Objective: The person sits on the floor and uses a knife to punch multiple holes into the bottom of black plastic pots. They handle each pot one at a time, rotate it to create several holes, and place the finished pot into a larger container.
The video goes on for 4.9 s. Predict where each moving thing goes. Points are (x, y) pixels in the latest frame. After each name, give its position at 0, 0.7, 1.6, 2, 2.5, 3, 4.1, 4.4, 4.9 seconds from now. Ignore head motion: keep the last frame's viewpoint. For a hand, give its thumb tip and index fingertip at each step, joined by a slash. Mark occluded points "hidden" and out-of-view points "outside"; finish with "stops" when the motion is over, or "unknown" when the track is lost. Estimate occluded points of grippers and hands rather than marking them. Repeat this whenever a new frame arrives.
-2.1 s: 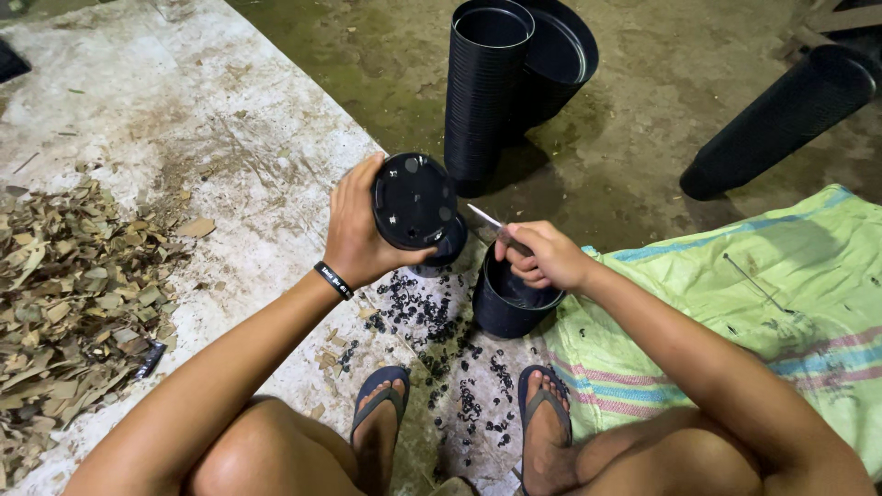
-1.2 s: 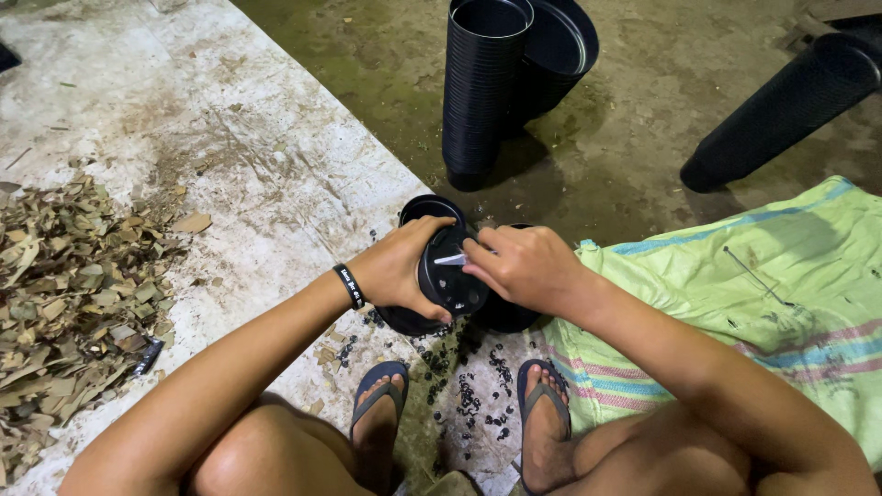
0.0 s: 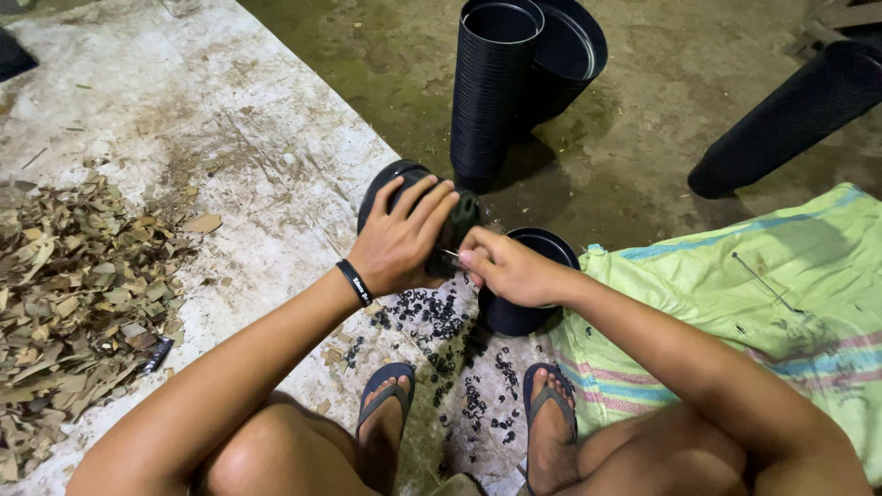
small knife: (460, 256) (455, 256) (475, 250) (459, 256) (452, 254) (456, 268) (493, 255) (515, 222) (553, 191)
black plastic pot: (418, 216) (412, 203) (412, 203) (411, 200) (411, 202) (412, 230) (432, 245) (440, 237) (463, 217)
left hand: (440, 281)/(452, 194) (442, 233)/(455, 188) (451, 259)/(437, 178) (448, 251)/(441, 189) (438, 234)/(452, 190) (429, 282)/(457, 205) (435, 293)/(422, 193) (444, 285)/(418, 179) (441, 280)/(405, 179)
right hand: (460, 253)/(463, 263) (465, 253)/(465, 261) (481, 256)/(482, 263) (467, 256)/(456, 266) (455, 255)/(452, 275) (451, 272)/(449, 269) (501, 264)/(504, 260) (502, 237)/(501, 242) (523, 212)/(529, 205)

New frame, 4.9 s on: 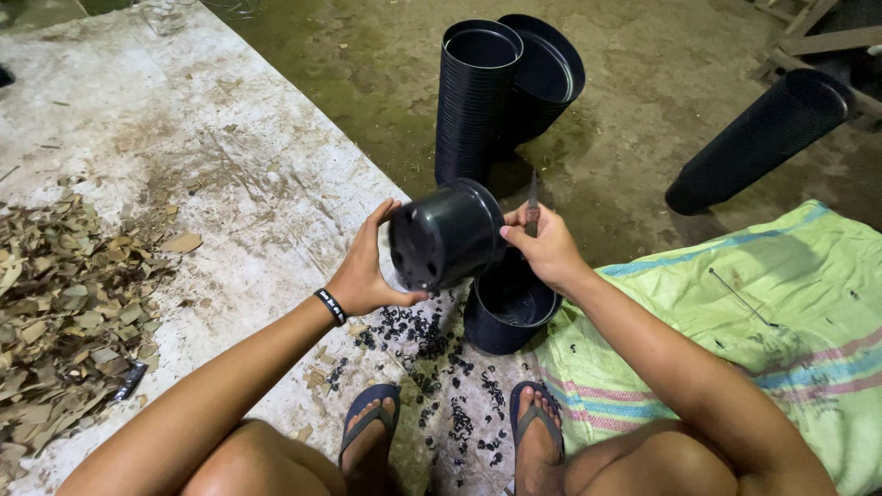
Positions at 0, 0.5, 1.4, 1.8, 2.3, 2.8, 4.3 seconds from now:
small knife: (532, 209) (487, 234) (518, 225) (514, 223) (514, 221) (515, 221) (533, 219)
black plastic pot: (445, 236) (437, 258) (447, 250) stops
black plastic pot: (513, 296) (513, 296) (514, 294) (518, 296) (526, 296) (516, 299) (473, 228)
left hand: (424, 299)/(387, 199) (432, 280)/(412, 238) (489, 332)/(486, 322) (496, 319)/(493, 318) (497, 332)/(495, 331) (489, 342)/(496, 335) (395, 209)/(411, 216)
right hand: (503, 230)/(510, 223) (473, 248)/(491, 247) (499, 236)/(497, 234) (497, 239)/(497, 238) (499, 238)/(506, 239) (500, 236)/(506, 238) (482, 280)/(513, 204)

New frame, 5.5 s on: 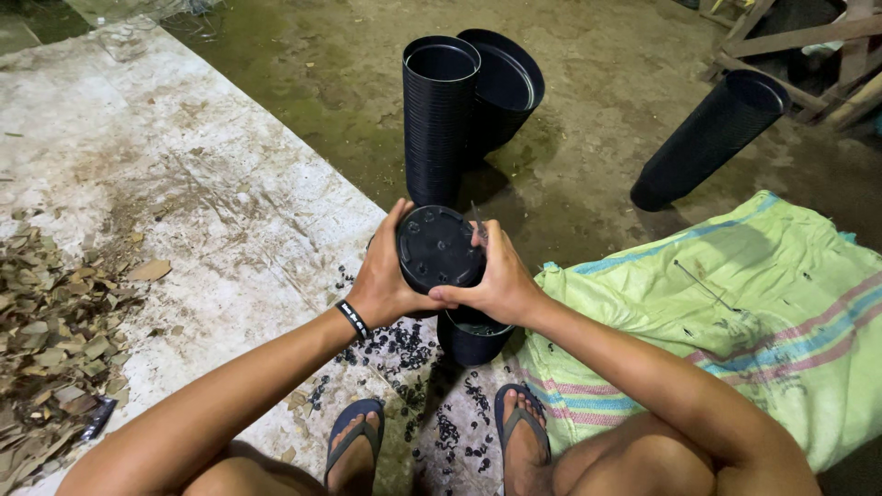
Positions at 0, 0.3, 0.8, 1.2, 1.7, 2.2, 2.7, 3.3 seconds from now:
small knife: (480, 230) (495, 223) (510, 227) (476, 253) (467, 250) (459, 246) (452, 254) (451, 249)
black plastic pot: (438, 251) (429, 249) (422, 260) (427, 269) (428, 280) (405, 265) (393, 247) (387, 242)
left hand: (451, 307)/(399, 200) (439, 303)/(397, 200) (426, 317)/(401, 210) (429, 321)/(416, 216) (433, 331)/(429, 230) (421, 317)/(432, 231) (403, 288)/(433, 238) (403, 277)/(419, 228)
right hand: (435, 296)/(474, 234) (465, 246)/(475, 224) (512, 217)/(499, 240) (477, 260)/(493, 252) (467, 259)/(483, 248) (458, 251)/(487, 255) (454, 251)/(474, 287) (457, 253)/(459, 253)

